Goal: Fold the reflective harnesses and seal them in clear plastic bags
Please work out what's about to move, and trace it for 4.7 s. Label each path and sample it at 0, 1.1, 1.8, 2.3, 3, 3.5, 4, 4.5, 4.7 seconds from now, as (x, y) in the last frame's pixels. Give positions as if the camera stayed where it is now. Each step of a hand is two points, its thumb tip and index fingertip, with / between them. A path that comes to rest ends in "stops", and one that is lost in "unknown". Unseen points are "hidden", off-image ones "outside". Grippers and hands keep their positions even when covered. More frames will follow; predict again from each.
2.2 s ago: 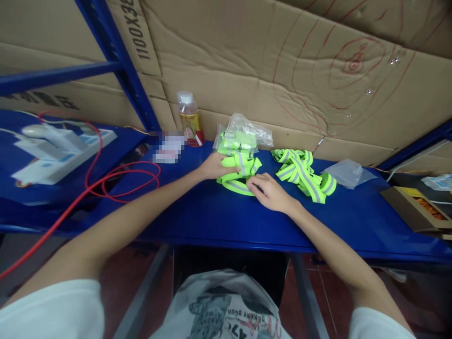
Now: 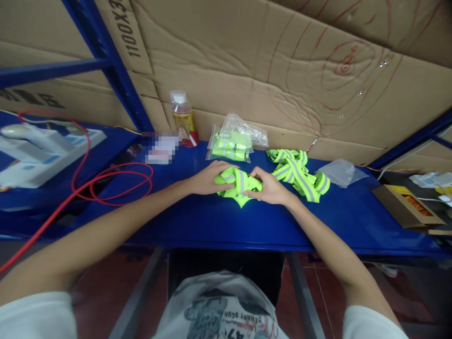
neon green reflective harness: (238, 185) (240, 193) (245, 185) (244, 196) (244, 190) (267, 183) (248, 209) (255, 202) (255, 204)
clear plastic zip bag: (244, 130) (244, 130) (237, 133) (226, 168) (227, 170) (228, 175) (231, 170) stops
left hand: (234, 187)/(239, 169) (220, 139)/(217, 135) (226, 154)/(224, 156) (232, 203)/(223, 191) (223, 189)/(224, 188) (219, 185)/(229, 182) (232, 194)/(241, 180) (229, 181)/(233, 182) (236, 185)/(238, 185)
right hand: (244, 193)/(251, 181) (250, 192)/(242, 182) (260, 186)/(249, 176) (263, 205)/(245, 187) (246, 199)/(242, 178) (269, 177)/(266, 174) (244, 201)/(238, 198) (247, 190)/(245, 189) (244, 192)/(248, 189)

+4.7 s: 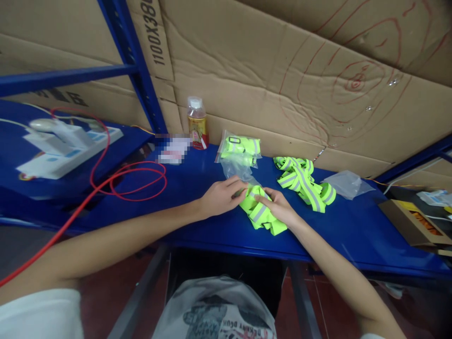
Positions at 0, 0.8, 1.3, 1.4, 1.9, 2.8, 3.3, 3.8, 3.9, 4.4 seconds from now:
neon green reflective harness: (261, 209) (260, 205) (261, 205) (263, 202) (264, 194) (262, 190) (260, 187) (259, 187) (259, 185) (256, 187)
clear plastic zip bag: (239, 173) (226, 173) (242, 168) (249, 164) (265, 163) (256, 169) (252, 169) (249, 167) (251, 168) (253, 179)
left hand: (244, 190)/(245, 189) (249, 190)/(252, 182) (260, 199)/(267, 194) (260, 201)/(268, 191) (261, 194)/(262, 170) (259, 183)/(255, 172) (251, 177)/(250, 172) (251, 191)/(258, 181) (253, 194)/(261, 186) (255, 192)/(253, 186)
right hand: (252, 197)/(255, 195) (252, 193)/(251, 191) (256, 194)/(258, 195) (259, 192)/(261, 191) (269, 181)/(265, 177) (263, 184)/(264, 180) (267, 185)/(269, 173) (264, 187)/(263, 182) (264, 187)/(266, 184) (266, 187)/(270, 191)

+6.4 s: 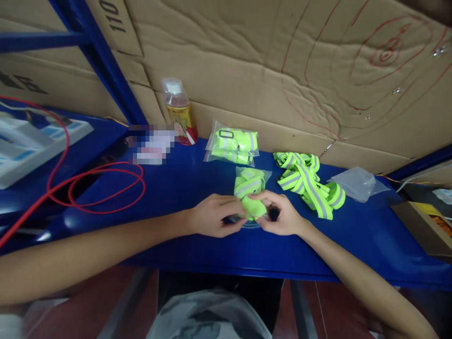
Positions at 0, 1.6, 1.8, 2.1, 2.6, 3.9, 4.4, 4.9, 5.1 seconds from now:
neon green reflective harness: (250, 193) (248, 184) (249, 184) (248, 184) (249, 182) (248, 183) (246, 182) (245, 183) (242, 180)
clear plastic zip bag: (251, 193) (249, 187) (249, 187) (249, 186) (250, 185) (248, 185) (246, 186) (245, 186) (242, 184)
left hand: (245, 219)/(244, 219) (237, 201)/(233, 214) (236, 203)/(234, 214) (236, 202)/(235, 212) (238, 200)/(248, 191) (239, 205)/(243, 205) (236, 200)/(240, 207) (233, 200)/(237, 205) (225, 200)/(231, 204)

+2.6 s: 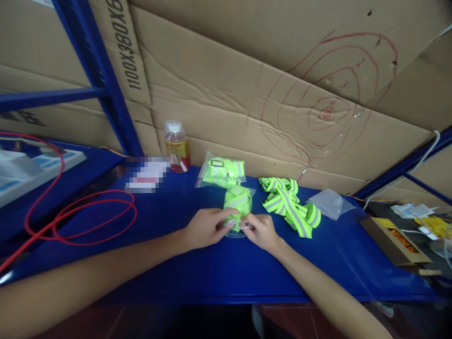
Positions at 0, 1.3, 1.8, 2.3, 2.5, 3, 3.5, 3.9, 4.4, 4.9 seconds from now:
left hand: (228, 224)/(237, 214) (229, 228)/(233, 228) (227, 224)/(230, 230) (223, 224)/(227, 228) (216, 224)/(221, 228) (221, 225)/(225, 229) (215, 233)/(230, 226) (220, 229)/(228, 228) (220, 231)/(225, 233) (212, 229)/(219, 232)
right hand: (245, 223)/(245, 229) (242, 227)/(238, 219) (242, 226)/(246, 235) (241, 227)/(242, 233) (242, 225)/(240, 229) (241, 228)/(239, 231) (244, 232)/(237, 228) (247, 232)/(241, 229) stops

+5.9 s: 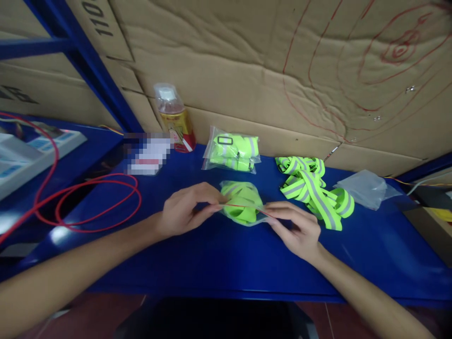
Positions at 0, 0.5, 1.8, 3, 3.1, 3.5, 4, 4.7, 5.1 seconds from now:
neon green reflective harness: (241, 202) (240, 264) (244, 241) (245, 256) (246, 256) (245, 260) (245, 262) (254, 263) (253, 263)
clear plastic zip bag: (242, 202) (238, 264) (242, 241) (244, 256) (244, 256) (244, 260) (245, 262) (255, 263) (254, 263)
left hand: (221, 206)/(220, 206) (230, 193)/(225, 206) (239, 197)/(222, 202) (243, 208)/(235, 213) (245, 208)/(239, 212) (245, 213)/(244, 210) (243, 214)/(244, 214) (242, 219)/(230, 229) (242, 215)/(237, 218)
right hand: (268, 221)/(263, 215) (270, 210)/(268, 217) (266, 203)/(264, 208) (258, 212)/(259, 216) (258, 213)/(259, 216) (258, 214)/(260, 220) (254, 217)/(257, 221) (253, 213)/(256, 218) (254, 211)/(258, 217)

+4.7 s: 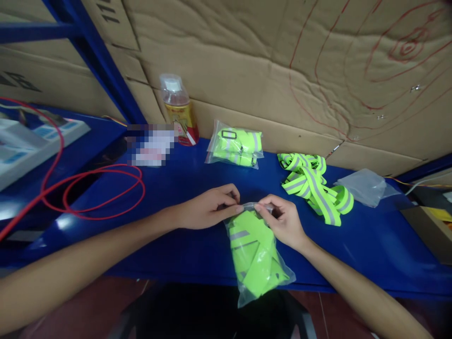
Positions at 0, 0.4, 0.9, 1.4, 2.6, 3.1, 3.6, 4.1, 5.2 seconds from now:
neon green reflective harness: (256, 253) (254, 253) (249, 224) (250, 232) (249, 236) (250, 237) (249, 235) (248, 241) (241, 237)
clear plastic zip bag: (256, 253) (255, 253) (251, 225) (251, 233) (250, 236) (250, 237) (249, 235) (247, 242) (241, 237)
left hand: (244, 211)/(232, 221) (245, 207)/(239, 211) (246, 191)/(237, 199) (243, 192)/(239, 199) (247, 196)/(243, 199) (247, 199)/(242, 200) (244, 195)/(241, 196) (247, 197)/(241, 200) (245, 195)/(231, 199)
right hand: (255, 206)/(258, 211) (256, 204)/(259, 210) (252, 187)/(257, 193) (248, 196)/(251, 201) (249, 197)/(250, 199) (248, 197)/(249, 200) (249, 197)/(252, 199) (248, 201)/(249, 203) (251, 200)/(251, 205)

